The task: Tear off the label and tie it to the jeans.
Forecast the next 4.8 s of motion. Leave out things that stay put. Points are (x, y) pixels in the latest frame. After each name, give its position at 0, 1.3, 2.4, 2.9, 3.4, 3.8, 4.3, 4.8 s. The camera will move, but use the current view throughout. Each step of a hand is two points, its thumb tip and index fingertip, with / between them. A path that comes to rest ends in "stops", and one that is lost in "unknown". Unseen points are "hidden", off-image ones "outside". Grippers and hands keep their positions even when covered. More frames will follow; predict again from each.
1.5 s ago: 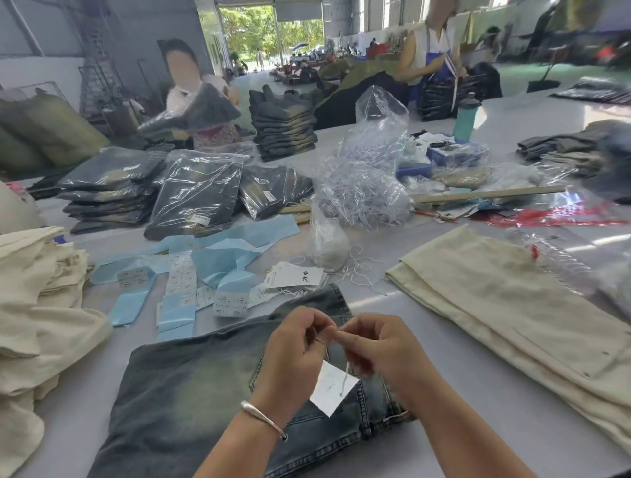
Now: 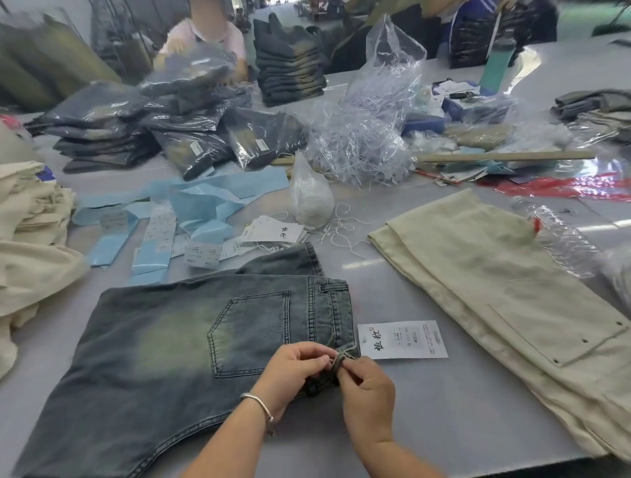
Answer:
white hang tag with string: (402, 340) (412, 341) (399, 370) (399, 368) (403, 368) (401, 369) (390, 373) (400, 359)
left hand: (328, 360)/(337, 357) (342, 351)/(340, 346) (343, 346)/(343, 351) (341, 346)/(341, 350) (340, 343)/(341, 347) (340, 346)/(336, 351) (343, 343)/(337, 351) (118, 355)/(112, 348)
right hand: (337, 368)/(332, 373) (364, 340)/(366, 343) (347, 343)/(345, 343) (346, 342)/(346, 343) (346, 343)/(346, 345) (343, 343)/(343, 344) (342, 342)/(341, 344) (267, 324)/(298, 263)

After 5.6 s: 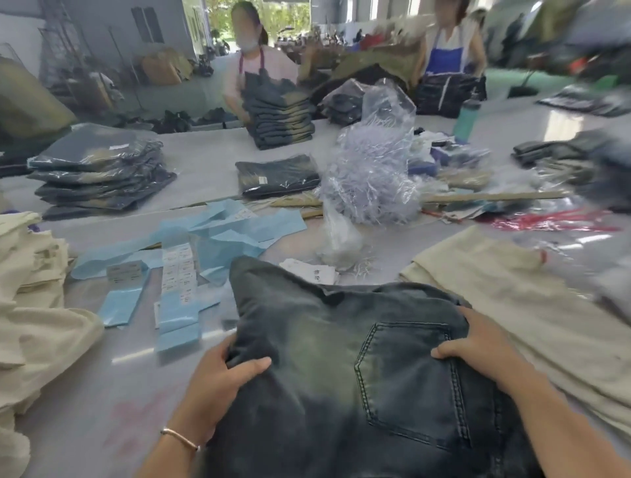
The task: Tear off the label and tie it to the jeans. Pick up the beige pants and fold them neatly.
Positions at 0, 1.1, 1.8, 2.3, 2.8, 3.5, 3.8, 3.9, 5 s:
faded blue jeans: (350, 376) (550, 308) (531, 293) stops
beige pants: (25, 256) (25, 256) (25, 256) outside outside outside outside outside (311, 310)
left hand: (268, 364)/(266, 342) (492, 304)/(485, 284) (229, 381)/(229, 388) outside outside outside outside outside (24, 124)/(52, 83)
right hand: (429, 355)/(431, 321) outside (383, 322)/(401, 312) (63, 357)/(70, 341) outside outside outside outside (407, 183)/(341, 207)

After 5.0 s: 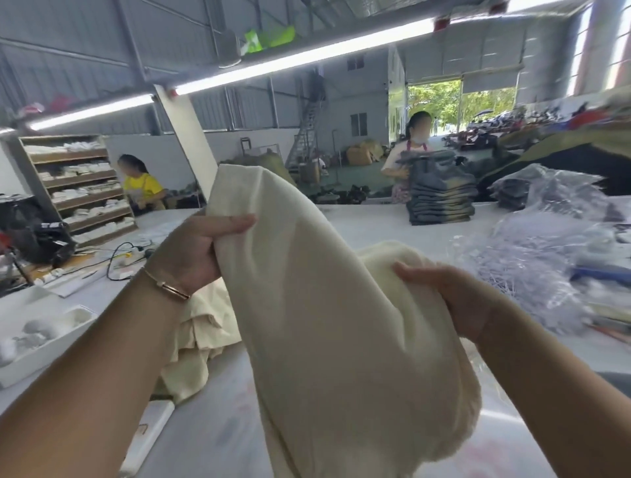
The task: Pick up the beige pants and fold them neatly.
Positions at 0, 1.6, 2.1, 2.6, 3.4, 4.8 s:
beige pants: (345, 335) (528, 343) (371, 432) outside (357, 474) (354, 465)
left hand: (255, 224)/(266, 212) (509, 175)/(513, 198) (266, 348)/(278, 348) (256, 426)/(248, 409) outside/(382, 464) (412, 457)/(414, 471)
right hand: (399, 270)/(378, 277) (595, 252)/(592, 198) (378, 424)/(389, 396) outside outside (450, 477)/(440, 462)

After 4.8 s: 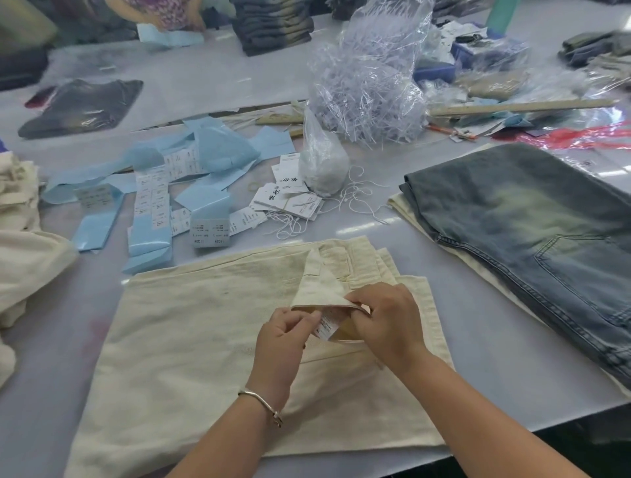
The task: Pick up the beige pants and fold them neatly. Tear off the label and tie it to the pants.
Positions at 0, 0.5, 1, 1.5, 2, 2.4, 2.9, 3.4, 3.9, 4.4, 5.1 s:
beige pants: (261, 355) (265, 354) (305, 330) stops
short blue label strip: (210, 217) (210, 217) (210, 217) (210, 217) (202, 217) (199, 224) stops
long blue label strip: (212, 156) (212, 156) (212, 156) (212, 156) (212, 156) (212, 156) (215, 154) (188, 168) (195, 198) (205, 208) (207, 193)
small printed sticker label: hidden hidden hidden hidden hidden hidden hidden hidden (188, 232) (202, 243) (169, 208)
left hand: (318, 312)/(324, 325) (332, 330)/(337, 330) (244, 322)/(249, 326) (172, 242)/(178, 231) (187, 226)/(177, 211) (193, 162)/(181, 160) (196, 146)/(197, 154) (188, 198)/(211, 201) (185, 222)/(168, 203) (197, 231)/(192, 216) (166, 210)/(161, 207)
right hand: (356, 311)/(345, 303) (359, 307)/(345, 294) (293, 290)/(277, 279) (248, 280)/(245, 282) (237, 227)/(227, 221) (218, 228)/(207, 217) (227, 211)/(215, 201) (210, 162)/(199, 184) (211, 221)/(209, 207) (206, 214)/(210, 213) (211, 194)/(211, 193)

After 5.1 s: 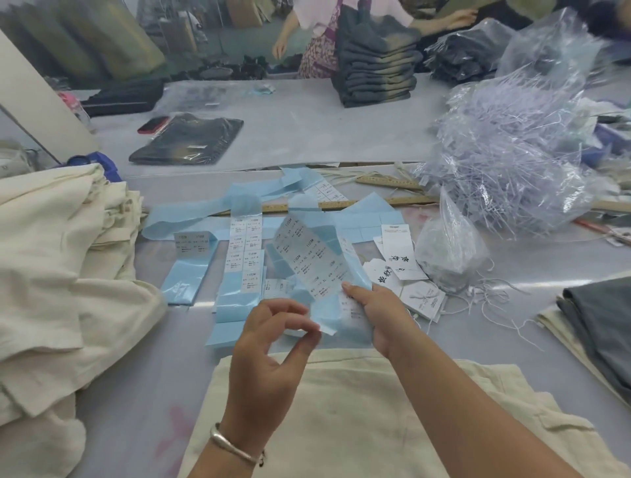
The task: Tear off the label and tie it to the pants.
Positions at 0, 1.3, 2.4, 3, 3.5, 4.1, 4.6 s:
long blue label strip: (320, 271) (315, 228) stops
small printed sticker label: (321, 327) (363, 352) (405, 477) outside outside outside outside
white hang tag with black logo: (401, 252) (399, 246) (450, 407) outside (518, 475) (506, 434) outside
left hand: (315, 328)/(313, 327) (351, 349)/(345, 348) (398, 410)/(395, 446) outside outside outside outside
right hand: (338, 284)/(336, 282) (394, 256)/(392, 257) (462, 368)/(474, 323) outside (507, 453)/(511, 444) (508, 424)/(507, 426) outside/(520, 471)

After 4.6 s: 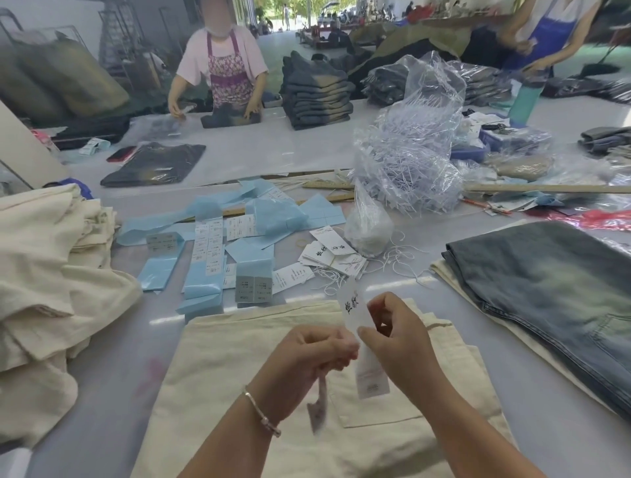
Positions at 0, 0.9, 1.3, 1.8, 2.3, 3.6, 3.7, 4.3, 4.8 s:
small printed sticker label: (317, 409) (321, 403) (316, 403) (314, 401) (297, 382) (319, 411) (322, 398) (329, 335) (338, 326)
white hang tag with black logo: (363, 340) (360, 356) (362, 347) (360, 333) (387, 274) (383, 282) stops
white hang tag with black logo: hidden hidden (354, 350) (346, 348) (335, 322) (336, 363) (340, 356) (341, 341) (342, 336)
left hand: (358, 347)/(345, 367) (374, 354)/(335, 368) (368, 356)/(326, 364) (349, 360)/(312, 356) (329, 345)/(294, 343) (347, 357)/(338, 377) (340, 346)/(338, 369) (336, 348)/(322, 317) (341, 339)/(335, 302)
right hand: (360, 329)/(364, 317) (346, 322)/(362, 335) (351, 315)/(365, 333) (367, 324)/(366, 286) (402, 269)/(390, 262) (345, 354)/(331, 323) (353, 346)/(337, 306) (342, 363)/(341, 303) (352, 363)/(345, 295)

